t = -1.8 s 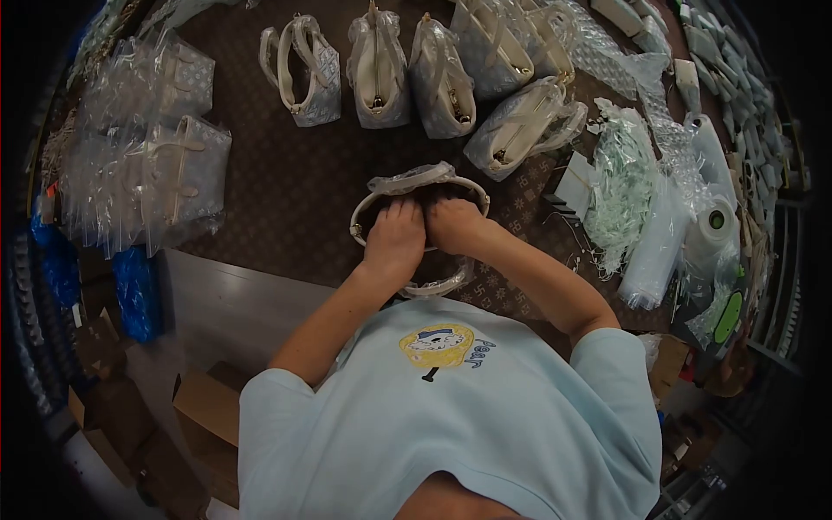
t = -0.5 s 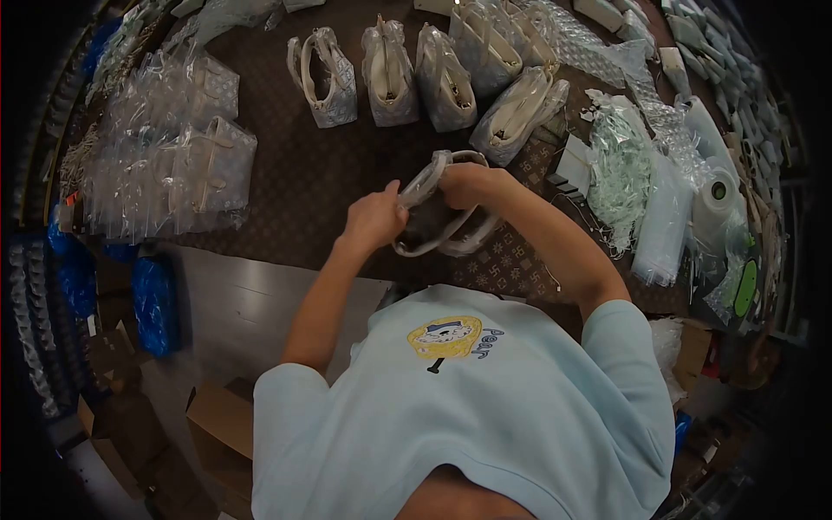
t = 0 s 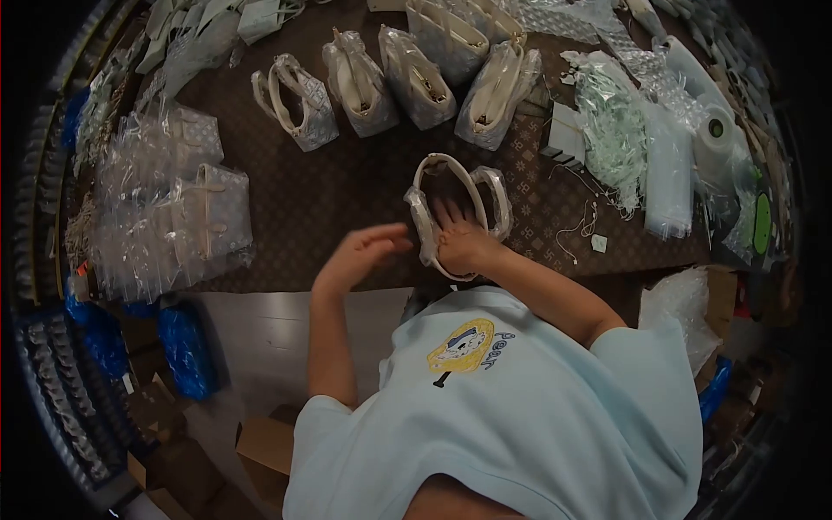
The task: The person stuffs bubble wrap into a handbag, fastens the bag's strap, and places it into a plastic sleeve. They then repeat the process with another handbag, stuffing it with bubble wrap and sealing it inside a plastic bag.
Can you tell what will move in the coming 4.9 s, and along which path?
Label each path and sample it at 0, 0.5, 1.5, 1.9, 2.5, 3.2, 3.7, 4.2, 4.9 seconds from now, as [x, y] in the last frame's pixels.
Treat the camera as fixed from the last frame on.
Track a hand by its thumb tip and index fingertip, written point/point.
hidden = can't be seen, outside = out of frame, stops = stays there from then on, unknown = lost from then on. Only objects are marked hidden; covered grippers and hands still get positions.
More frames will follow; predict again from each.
white patterned handbag: [454, 214] [447, 221] [448, 215] [447, 217] [453, 214] [451, 225] [452, 229] [440, 232] [433, 231]
left hand: [392, 247]/[404, 226] [426, 177]/[431, 173] [445, 170]/[450, 162] [442, 176]/[450, 166] [424, 145]/[442, 151] [425, 151]/[438, 159] [429, 151]/[448, 159] [426, 173]/[429, 165] [396, 179]/[392, 155]
right hand: [434, 239]/[428, 204] [420, 247]/[416, 215] [426, 241]/[418, 210] [430, 242]/[422, 211] [455, 244]/[448, 237] [436, 167]/[429, 155] [451, 200]/[438, 192] [472, 253]/[458, 249] [444, 231]/[437, 225]

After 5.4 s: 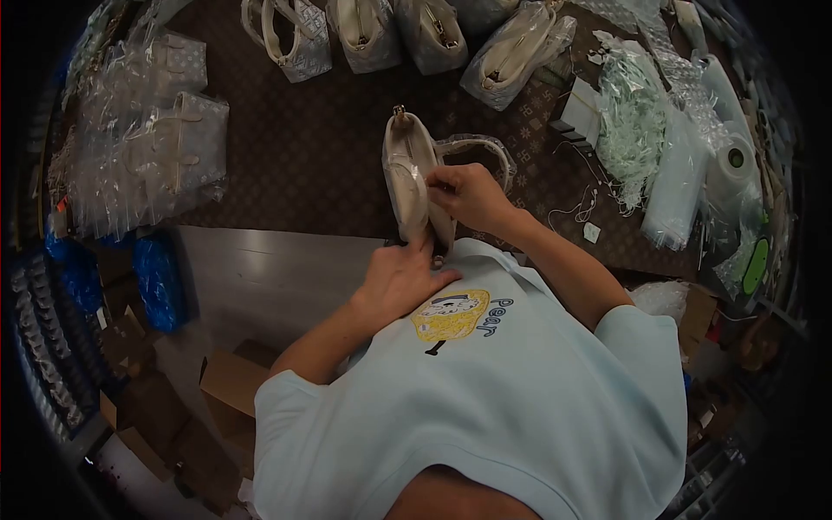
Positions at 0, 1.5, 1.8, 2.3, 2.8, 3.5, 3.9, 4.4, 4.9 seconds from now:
white patterned handbag: [417, 179] [404, 179] [307, 167] [238, 64] stops
bubble wrap sheet: [685, 84] [685, 84] [685, 84] [685, 84] [696, 90] [646, 126] [518, 149] [528, 162] [566, 150]
left hand: [452, 271]/[429, 242] [404, 227]/[366, 196] [269, 201]/[278, 208] [213, 73]/[208, 77] [243, 132]/[226, 119] [474, 163]/[462, 137] [387, 193]/[391, 165] [421, 148]/[421, 137] [528, 219]/[527, 175]
right hand: [429, 194]/[424, 185] [427, 204]/[421, 183] [365, 192]/[359, 190] [459, 179]/[455, 179] [685, 127]/[687, 130] [609, 140]/[610, 148] [492, 150]/[501, 116] [443, 231]/[455, 159] [617, 157]/[628, 156]

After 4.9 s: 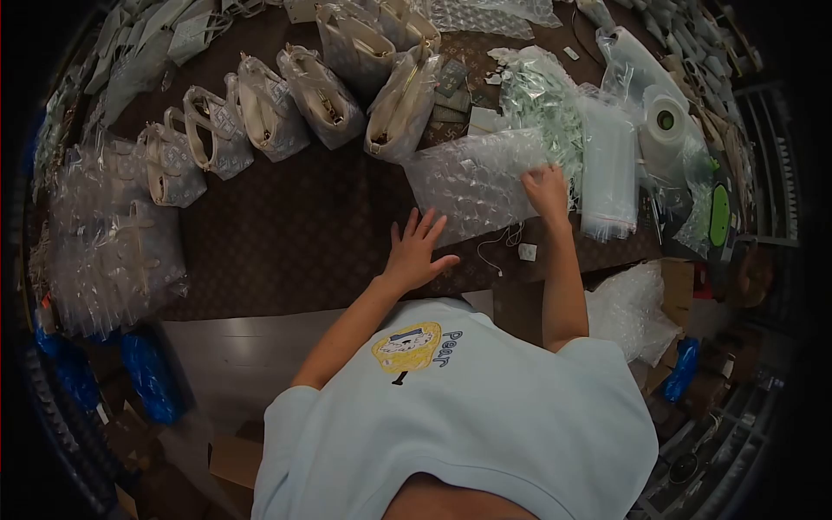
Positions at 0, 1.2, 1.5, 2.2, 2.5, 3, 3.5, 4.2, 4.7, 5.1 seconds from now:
white patterned handbag: [217, 133] [217, 133] [217, 133] [223, 163] [282, 262] [359, 283] [383, 273] [374, 272] [383, 264] [384, 264]
bubble wrap sheet: [477, 182] [315, 321] [316, 294] [340, 239] [255, 287] [288, 270] [324, 287] [317, 267] hidden hidden
left hand: [452, 260]/[442, 218] [332, 311]/[347, 273] [321, 264]/[312, 214] [216, 199]/[212, 188] [282, 299]/[289, 281] [350, 308]/[372, 293] [369, 285]/[358, 260] [367, 295]/[372, 280] [381, 279]/[373, 247] [387, 287]/[391, 250]
right hand: [531, 171]/[542, 166] [403, 299]/[375, 278] [396, 279]/[390, 262] [420, 242]/[414, 225] [394, 251]/[379, 223] [399, 255]/[373, 227] [399, 267]/[379, 252] [400, 286]/[378, 265] [391, 274]/[385, 262] [401, 270]/[399, 259]

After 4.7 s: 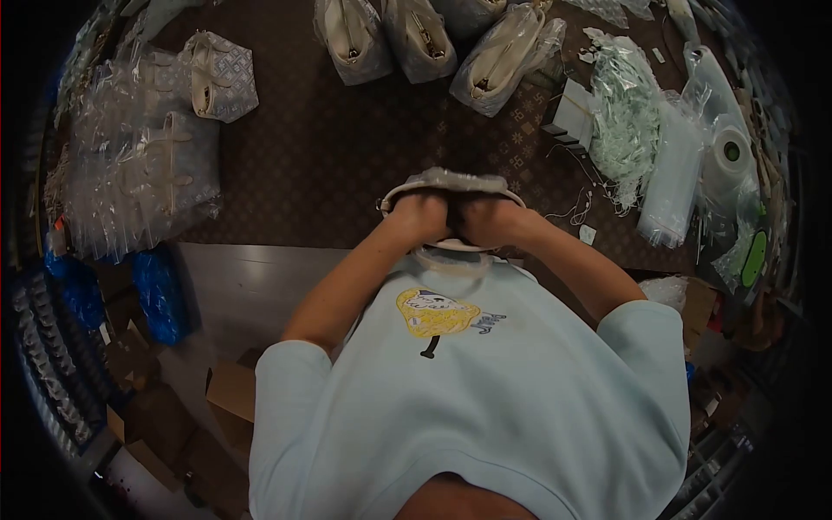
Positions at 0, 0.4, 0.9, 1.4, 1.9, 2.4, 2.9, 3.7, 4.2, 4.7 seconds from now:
left hand: [449, 230]/[445, 195] [457, 240]/[465, 202] [382, 208]/[382, 195] [383, 185]/[386, 177] [427, 181]/[440, 171] [446, 199]/[452, 175] [424, 222]/[421, 197] [414, 133]/[421, 137] [426, 170]/[430, 156] [416, 152]/[421, 143]
right hand: [461, 228]/[455, 213] [473, 225]/[472, 213] [427, 232]/[411, 221] [415, 216]/[405, 213] [398, 220]/[390, 217] [444, 277]/[432, 266] [422, 223]/[425, 184] [423, 204]/[425, 168] [440, 205]/[434, 179] [438, 186]/[436, 162]

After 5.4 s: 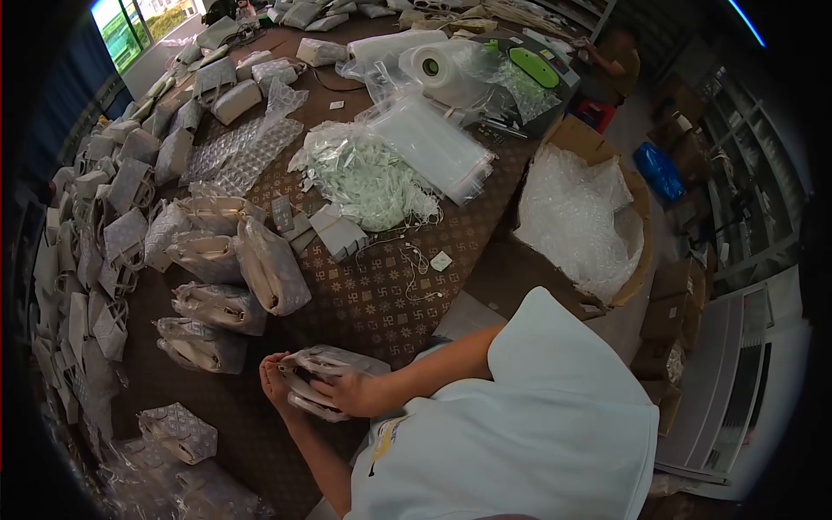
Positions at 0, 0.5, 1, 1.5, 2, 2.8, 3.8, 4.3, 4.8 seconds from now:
white patterned handbag: [331, 381] [332, 370] [336, 379] [333, 379] [336, 379] [322, 385] [317, 393] [325, 389] [315, 401]
left hand: [265, 362]/[276, 357] [275, 333]/[285, 331] [272, 339]/[283, 334] [272, 339]/[283, 332] [286, 339]/[289, 334] [281, 354]/[274, 349] [259, 398]/[259, 385] [277, 416]/[280, 402] [329, 413]/[301, 398]
right hand: [329, 402]/[322, 388] [340, 385]/[332, 386] [296, 350]/[271, 341] [292, 347]/[280, 347] [305, 355]/[303, 353] [374, 406]/[369, 407] [351, 340]/[345, 346] [322, 360]/[312, 346] [348, 386]/[320, 382]

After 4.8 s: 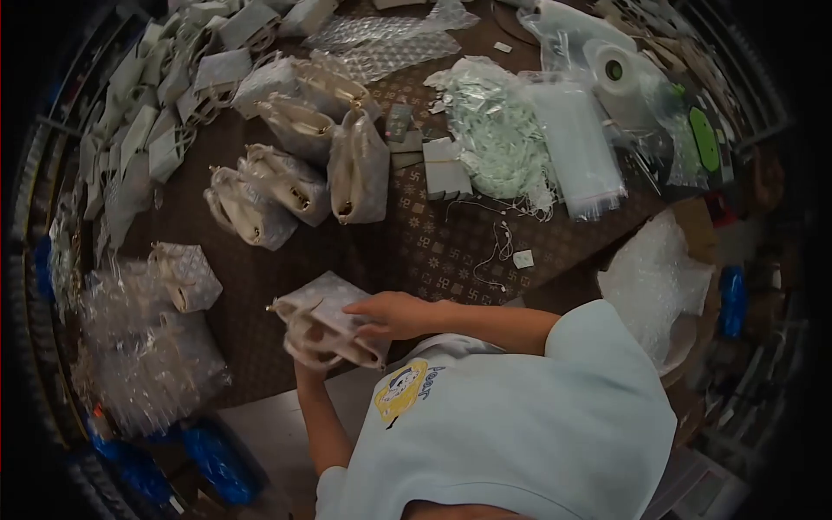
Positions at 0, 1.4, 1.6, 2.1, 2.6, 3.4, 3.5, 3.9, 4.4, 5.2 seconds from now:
white patterned handbag: [331, 320] [270, 294] stops
clear plastic sleeve: hidden [575, 140] [574, 139] [571, 141] [555, 137] [388, 317] [378, 323] [308, 338] [189, 348] [259, 283]
left hand: [338, 339]/[321, 313] [363, 305]/[360, 297] [365, 311]/[362, 305] [390, 287]/[386, 274] [413, 275]/[407, 258] [381, 333]/[388, 323] [370, 343]/[376, 332] [288, 369]/[300, 357] [204, 377]/[205, 364] [268, 356]/[268, 346]
right hand: [371, 329]/[348, 309] [586, 200]/[590, 208] [600, 194]/[601, 191] [588, 182]/[581, 186] [574, 151]/[564, 154] [326, 117]/[327, 76] [331, 107]/[336, 85] [264, 167]/[255, 144] [242, 326]/[257, 303] [317, 278]/[320, 281]

